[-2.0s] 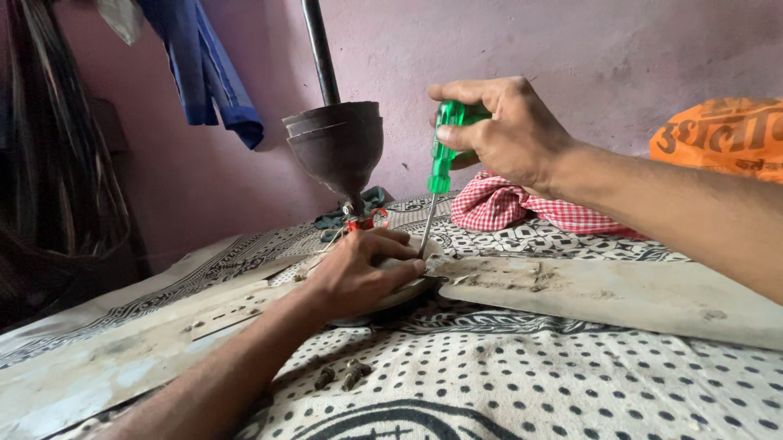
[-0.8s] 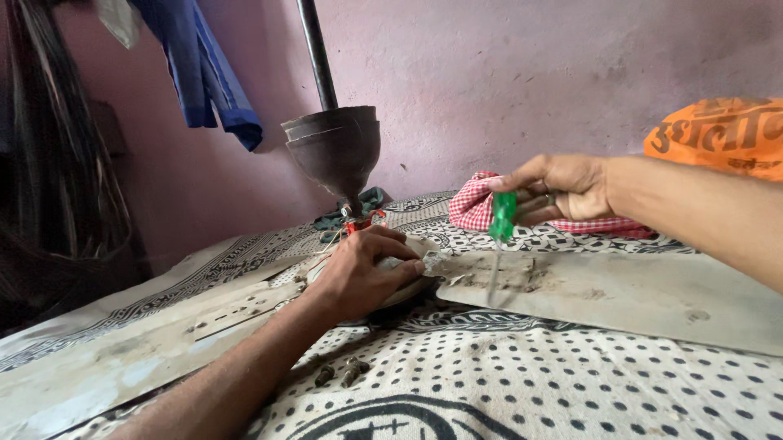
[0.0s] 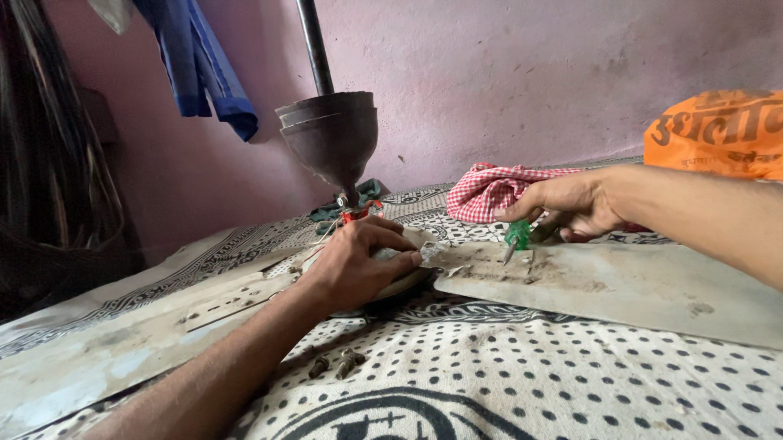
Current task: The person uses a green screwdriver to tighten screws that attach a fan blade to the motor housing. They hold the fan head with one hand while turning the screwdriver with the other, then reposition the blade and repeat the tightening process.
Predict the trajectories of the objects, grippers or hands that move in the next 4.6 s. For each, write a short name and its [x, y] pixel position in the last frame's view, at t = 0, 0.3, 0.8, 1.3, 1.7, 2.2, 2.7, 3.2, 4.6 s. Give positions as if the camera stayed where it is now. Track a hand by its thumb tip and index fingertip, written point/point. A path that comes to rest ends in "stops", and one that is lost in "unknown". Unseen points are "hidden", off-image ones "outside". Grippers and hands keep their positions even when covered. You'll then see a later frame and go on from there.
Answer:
small metal screw: [413, 254] [413, 254] [413, 254] [409, 258] [413, 246] [417, 232] [407, 232] [408, 234] [398, 218]
left hand: [416, 261]/[413, 250] [415, 264]/[412, 253] [394, 271]/[412, 256] [376, 262]/[401, 250] [372, 253]/[394, 241] [400, 259]/[399, 246] [407, 245]/[409, 234] [401, 243]/[403, 233] [390, 215]/[393, 211]
right hand: [498, 214]/[520, 222] [486, 202]/[509, 214] [421, 245]/[417, 233] [421, 257]/[411, 247] [434, 255]/[430, 259] [419, 233]/[433, 249] [411, 235]/[421, 252] [416, 241]/[411, 229] [413, 218]/[405, 207]

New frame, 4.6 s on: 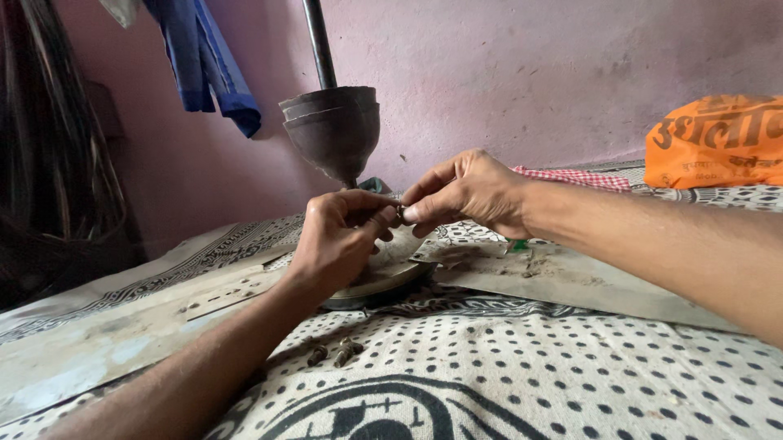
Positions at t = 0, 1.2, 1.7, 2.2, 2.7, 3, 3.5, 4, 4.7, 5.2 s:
green-handled screwdriver: [517, 246] [517, 246] [517, 246] [517, 246] [517, 246] [517, 246] [517, 246] [517, 246] [517, 246] [460, 232]
small metal screw: [399, 215] [388, 250] [383, 243] [385, 238] [352, 309] [361, 340] stops
left hand: [391, 212]/[394, 208] [342, 253]/[348, 234] [338, 271]/[347, 245] [338, 263]/[341, 247] [334, 255]/[330, 246] [332, 257]/[332, 242] [338, 253]/[340, 241] [354, 261]/[360, 250] [378, 260]/[384, 236] [404, 237]/[393, 229]
right hand: [414, 215]/[406, 204] [400, 263]/[390, 248] [399, 254]/[384, 238] [399, 245]/[388, 236] [378, 314]/[361, 297] [388, 346]/[360, 330] [387, 338]/[358, 325] [372, 276]/[362, 270] [533, 232]/[484, 242] [451, 230]/[430, 234]

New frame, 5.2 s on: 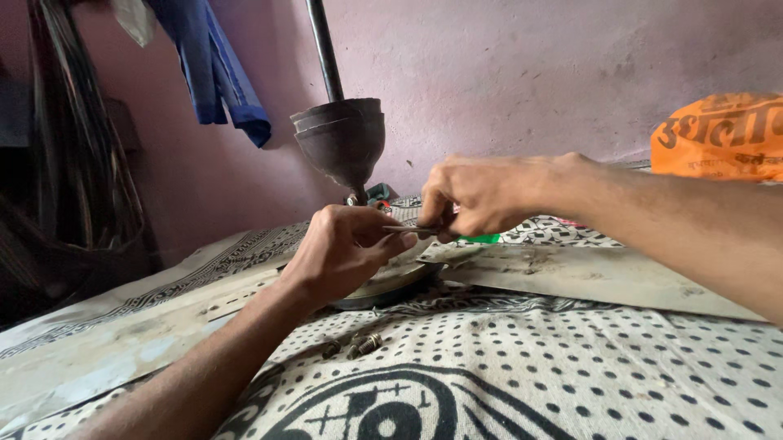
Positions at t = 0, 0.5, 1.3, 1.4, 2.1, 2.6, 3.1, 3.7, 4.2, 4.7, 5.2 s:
green-handled screwdriver: [462, 235] [412, 231] [390, 225] [391, 228] hidden hidden hidden [453, 278] stops
dusty cream fan blade: [624, 279] [624, 279] [633, 240] [631, 238] [554, 237] [534, 239] [519, 224] [432, 236] [325, 253] [294, 265] [233, 276]
left hand: [410, 241]/[399, 234] [383, 234]/[378, 238] [364, 237]/[353, 244] [358, 244]/[352, 248] [318, 230]/[334, 232] [322, 230]/[342, 244] [302, 250]/[323, 245] [173, 254]/[212, 268] [37, 266]/[79, 277] [31, 287]/[62, 301] [9, 304]/[24, 314]
right hand: [455, 234]/[435, 238] [466, 278]/[462, 209] [538, 291]/[470, 220] [534, 291]/[457, 215] [488, 304]/[375, 211] [461, 309]/[359, 217] [438, 305]/[343, 206] [424, 310]/[353, 200] [371, 307]/[314, 203] [320, 313]/[274, 205] [255, 323]/[222, 220]

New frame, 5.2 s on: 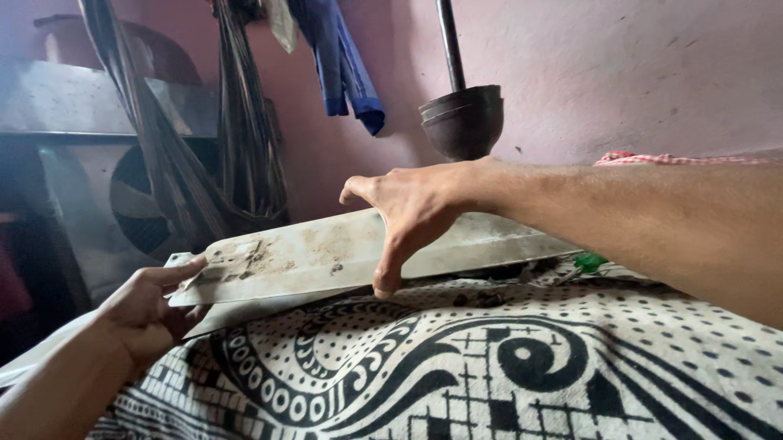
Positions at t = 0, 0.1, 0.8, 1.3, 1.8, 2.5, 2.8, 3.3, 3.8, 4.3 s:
dusty cream fan blade: [367, 249] [356, 251] [298, 248] [257, 243] [202, 258] [213, 235] [234, 229] [255, 243] [297, 250] [324, 253]
left hand: [201, 259]/[208, 268] [187, 260]/[190, 267] [210, 272]/[225, 284] [165, 272]/[175, 277] [52, 304]/[72, 311] [150, 258]/[141, 277] [188, 247]/[179, 261] [224, 246]/[216, 264] [256, 245]/[262, 259] [262, 246]/[278, 247]
right hand: [388, 293]/[354, 198] [377, 296]/[344, 201] [325, 293]/[300, 193] [303, 309]/[270, 202] [312, 290]/[281, 222] [317, 253]/[309, 237] [332, 247]/[325, 228] [379, 243]/[364, 226] [377, 253]/[365, 243] [381, 255]/[368, 246]

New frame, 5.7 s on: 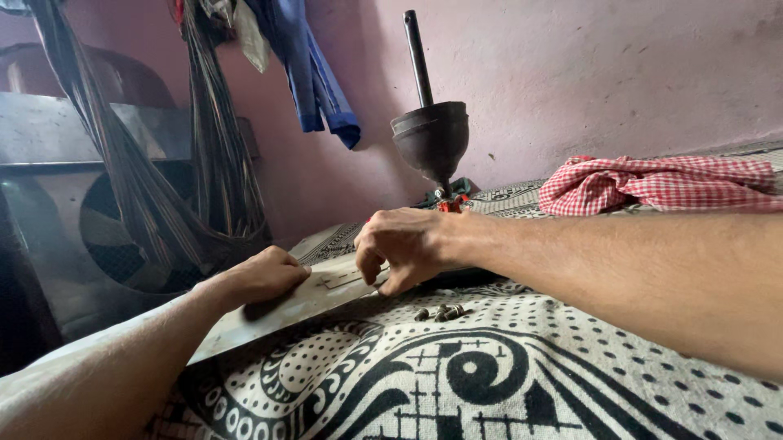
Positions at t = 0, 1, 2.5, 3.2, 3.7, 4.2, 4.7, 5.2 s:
ceiling fan motor with downrod and blade: [447, 257] [442, 262] [462, 241] [505, 208] [509, 196] [526, 205] [528, 219] [521, 226]
left hand: [309, 269]/[297, 293] [335, 252]/[311, 292] [242, 221]/[244, 225] [306, 117]/[303, 118] [373, 47]/[373, 43] [482, 8]/outside [643, 69]/[661, 48] [501, 157]/[489, 166]
right hand: [387, 291]/[380, 288] [392, 269]/[385, 269] [412, 238]/[396, 233] [468, 167]/[461, 157] [501, 143]/[499, 136] [564, 131]/[560, 129] [610, 156]/[600, 157] [639, 165]/[634, 163]

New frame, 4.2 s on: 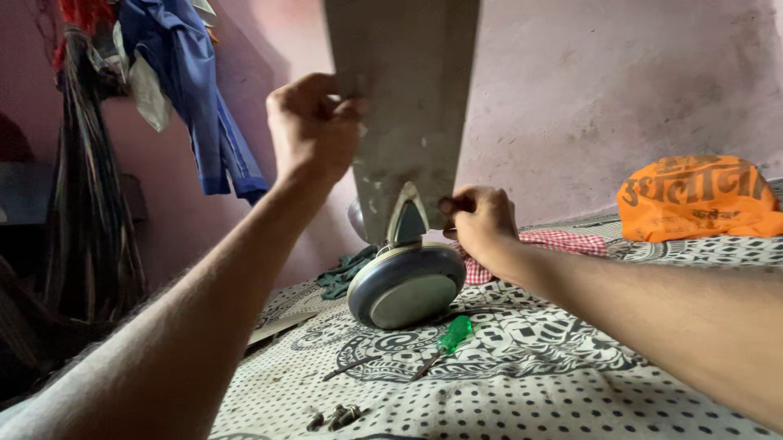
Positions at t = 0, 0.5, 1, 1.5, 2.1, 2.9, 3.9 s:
green-handled screwdriver: [447, 345] [447, 345] [447, 345] [447, 345] [447, 345] [447, 345] [431, 353]
ceiling fan motor with downrod and blade: [406, 285] [413, 295] [417, 292] [411, 300] [412, 298] [337, 315] [331, 324]
left hand: [359, 101]/[361, 88] [491, 168]/[502, 152] [393, 228]/[385, 234] [373, 222]/[366, 243] [386, 229]/[390, 241] [319, 241]/[322, 250] [319, 247]/[307, 253]
right hand: [446, 206]/[443, 204] [487, 227]/[479, 228] [512, 232]/[508, 231] [499, 240]/[497, 237] [500, 244]/[497, 246] [449, 272]/[445, 275] [377, 351]/[369, 361]

